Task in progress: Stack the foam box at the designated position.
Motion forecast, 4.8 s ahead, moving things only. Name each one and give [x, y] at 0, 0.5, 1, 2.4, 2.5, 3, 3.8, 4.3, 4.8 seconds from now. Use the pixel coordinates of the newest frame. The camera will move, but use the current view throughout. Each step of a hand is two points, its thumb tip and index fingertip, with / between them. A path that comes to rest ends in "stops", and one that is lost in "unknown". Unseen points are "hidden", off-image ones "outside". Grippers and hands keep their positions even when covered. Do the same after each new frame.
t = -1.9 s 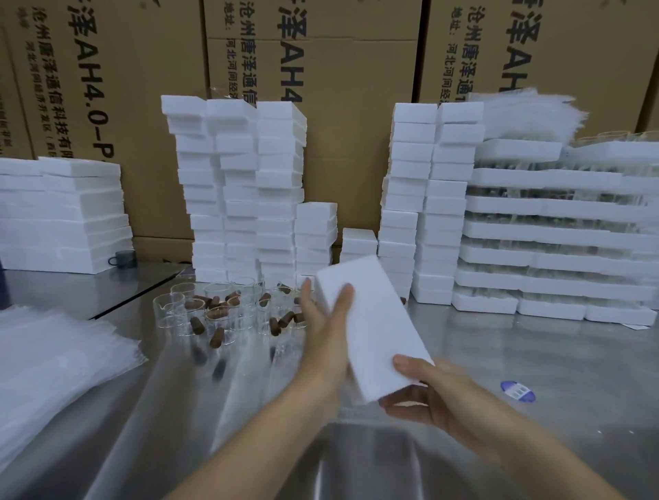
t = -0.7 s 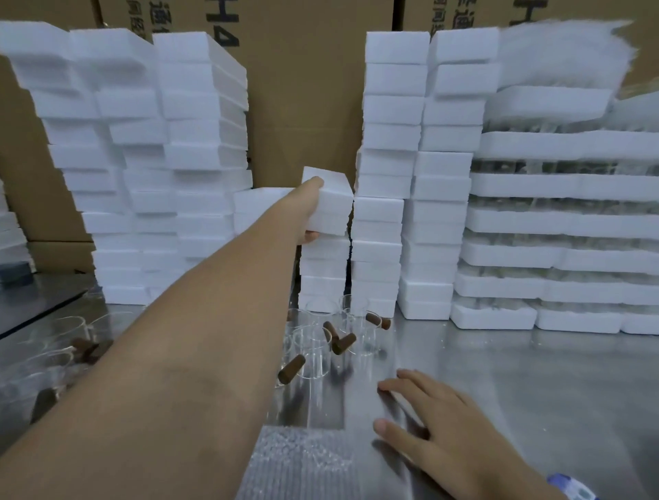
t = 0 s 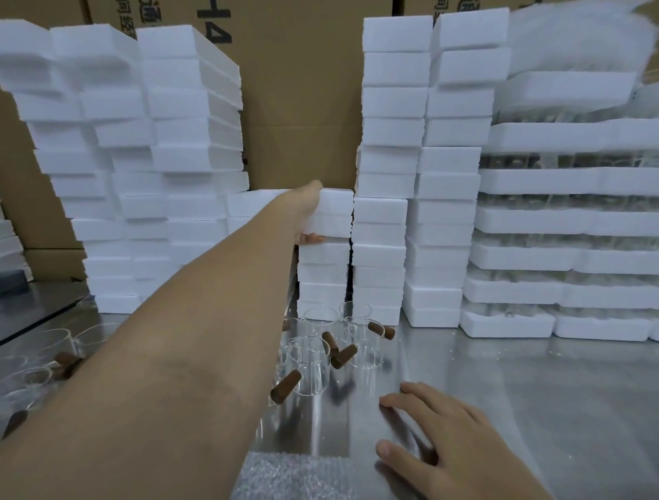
white foam box half: [250, 202] [250, 202] [250, 202] [250, 202] [250, 202] [250, 202] [250, 202] [250, 202] [266, 201]
white foam box half: [237, 225] [237, 225] [237, 225] [237, 225] [237, 225] [237, 225] [237, 225] [237, 225] [271, 221]
left hand: [321, 190]/[322, 209] [329, 190]/[295, 195] [350, 228]/[302, 184] [342, 229]/[294, 191] [343, 228]/[294, 192] [347, 237]/[297, 197] [330, 249]/[295, 197] [285, 234]/[249, 209] [292, 226]/[241, 195]
right hand: [382, 450]/[377, 388] [382, 456]/[374, 398] [382, 454]/[374, 399] [383, 455]/[373, 400] [384, 455]/[373, 400] [383, 453]/[372, 400] [381, 455]/[373, 401] [381, 453]/[371, 394] [376, 446]/[369, 390]

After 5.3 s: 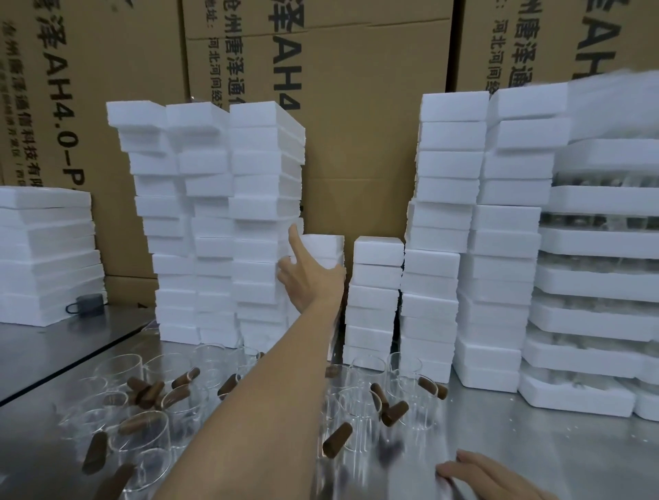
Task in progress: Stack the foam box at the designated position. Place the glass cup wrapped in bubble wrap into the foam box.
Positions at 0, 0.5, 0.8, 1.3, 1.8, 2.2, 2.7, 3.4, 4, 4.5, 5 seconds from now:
white foam box half: [321, 247] [307, 248] [312, 376] hidden hidden outside outside outside hidden hidden hidden
white foam box half: [326, 265] [257, 329] hidden hidden hidden hidden hidden hidden hidden hidden hidden
glass cup with wooden handle: [139, 447] [139, 447] [139, 447] [139, 447] [139, 447] [139, 447] [139, 447] [127, 439] [275, 382] [329, 396] [290, 387]
left hand: [339, 258]/[293, 227] [342, 283]/[279, 226] [373, 382]/[274, 297] outside outside outside [238, 473]/[238, 447] [111, 453]/outside [242, 452]/[270, 477] outside [266, 496]/outside
right hand: [445, 480]/[425, 452] [445, 498]/[440, 436] outside outside outside outside outside outside outside outside outside

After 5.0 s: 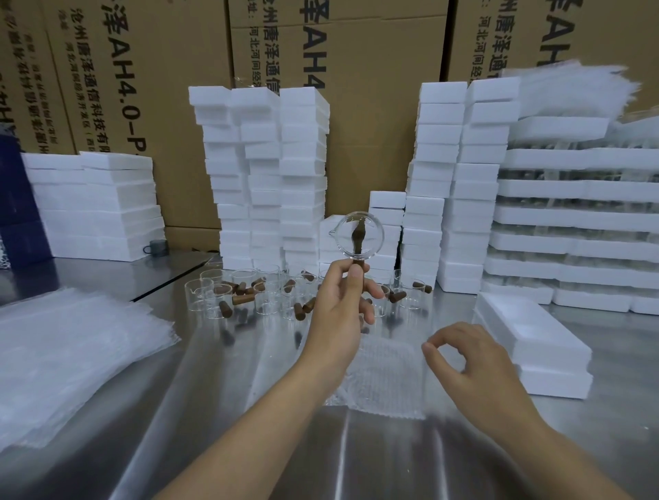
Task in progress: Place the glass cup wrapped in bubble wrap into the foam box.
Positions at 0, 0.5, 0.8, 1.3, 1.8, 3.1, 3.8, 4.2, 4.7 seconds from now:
glass cup with wooden handle: [358, 236] [361, 237] [359, 237] [360, 246] [381, 261] [377, 251] [427, 303] [442, 296] [421, 300]
left hand: [357, 263]/[372, 271] [359, 265]/[373, 270] [356, 265]/[370, 272] [359, 275]/[372, 285] [375, 288]/[367, 286] [362, 273]/[364, 281] [404, 303]/[410, 324] [387, 301]/[408, 317] [394, 279]/[407, 290]
right hand: [427, 348]/[428, 358] [427, 347]/[427, 357] [429, 347]/[427, 357] [428, 348]/[427, 358] [422, 344]/[420, 355] [417, 345]/[409, 351] [420, 333]/[444, 290] [425, 322]/[467, 291] [439, 307]/[409, 314]

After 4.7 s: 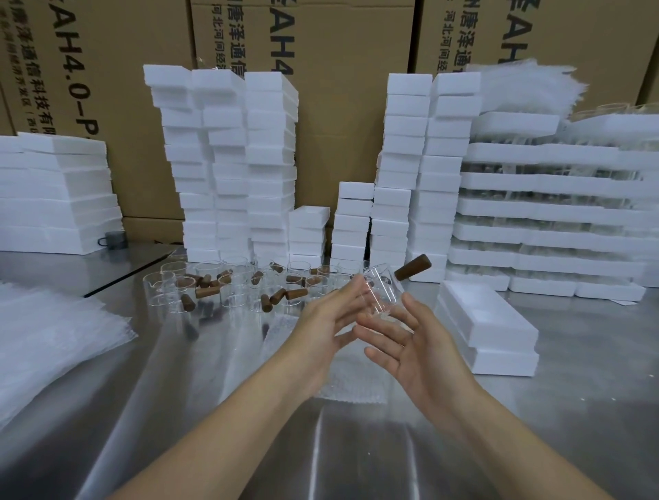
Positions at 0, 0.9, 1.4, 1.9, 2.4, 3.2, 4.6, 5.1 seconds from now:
glass cup with wooden handle: [382, 288] [384, 283] [383, 288] [361, 298] [423, 291] [382, 325] [382, 305] [381, 306]
clear bubble wrap bag: [348, 373] [348, 373] [348, 373] [348, 373] [318, 360] [342, 308] [412, 338] [409, 342]
left hand: [357, 268]/[371, 279] [367, 274]/[385, 297] [380, 287]/[386, 298] [363, 319]/[366, 285] [376, 355]/[359, 347] [370, 305]/[376, 302] [391, 315]/[375, 287] [378, 298]/[374, 295]
right hand: [400, 295]/[373, 302] [403, 287]/[375, 304] [403, 294]/[363, 331] [378, 310]/[362, 331] [417, 302]/[405, 311] [376, 339]/[379, 365] unknown

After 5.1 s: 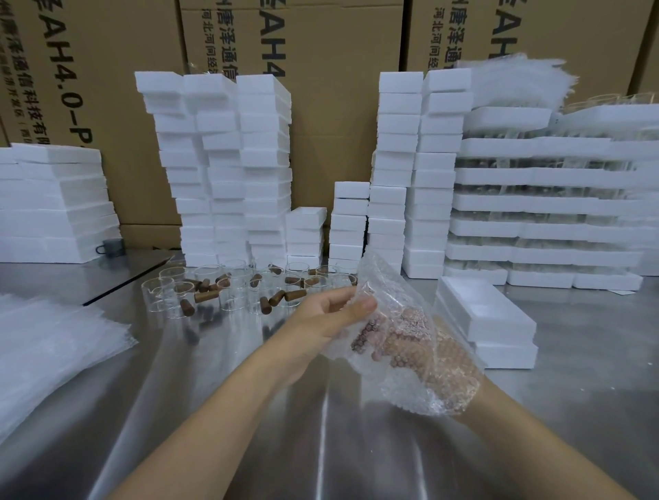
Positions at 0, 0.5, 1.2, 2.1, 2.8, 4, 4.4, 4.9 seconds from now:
white foam box half: [488, 309] [488, 309] [488, 309] [488, 309] [488, 309] [488, 309] [488, 309] [465, 301]
glass cup with wooden handle: [379, 304] [360, 301] [365, 312] [362, 326] [362, 338] [362, 339] [353, 313] [334, 300]
clear bubble wrap bag: [404, 338] [380, 314] [387, 321] [367, 331] [361, 345] [360, 349] [355, 317] [343, 302]
left hand: [375, 296]/[372, 293] [352, 278]/[360, 289] [371, 295]/[368, 306] [366, 304]/[385, 327] [381, 302]/[381, 322] [383, 303]/[396, 331] [378, 325]/[367, 302] [355, 313]/[335, 289]

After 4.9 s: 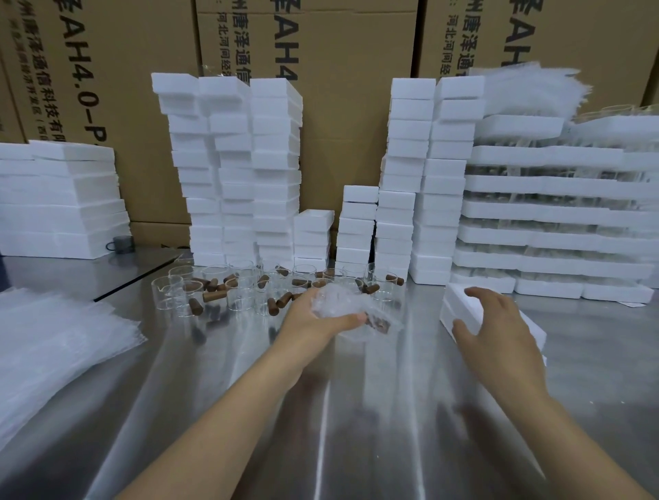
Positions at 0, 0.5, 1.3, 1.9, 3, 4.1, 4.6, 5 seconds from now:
white foam box half: [474, 309] [415, 293] [370, 364] [371, 365] [374, 354] stops
white foam box half: [451, 325] [451, 325] [451, 325] [451, 325] [479, 331] [453, 327] [447, 319] [445, 316]
glass cup with wooden handle: [342, 304] [309, 271] [348, 326] [351, 336] [349, 333] stops
clear bubble wrap bag: [352, 306] [320, 269] [355, 328] [358, 339] [356, 335] stops
left hand: [363, 317]/[344, 292] [331, 263]/[305, 255] [371, 344]/[337, 315] [361, 325]/[357, 312] [361, 349]/[340, 287] [328, 340]/[330, 317] [319, 323]/[330, 331] [315, 324]/[330, 330]
right hand: [459, 320]/[468, 293] [446, 322]/[437, 297] [415, 372]/[399, 362] [388, 343]/[399, 347] [483, 347]/[487, 338] [463, 330]/[465, 339] [461, 323]/[463, 333] [458, 321]/[459, 329]

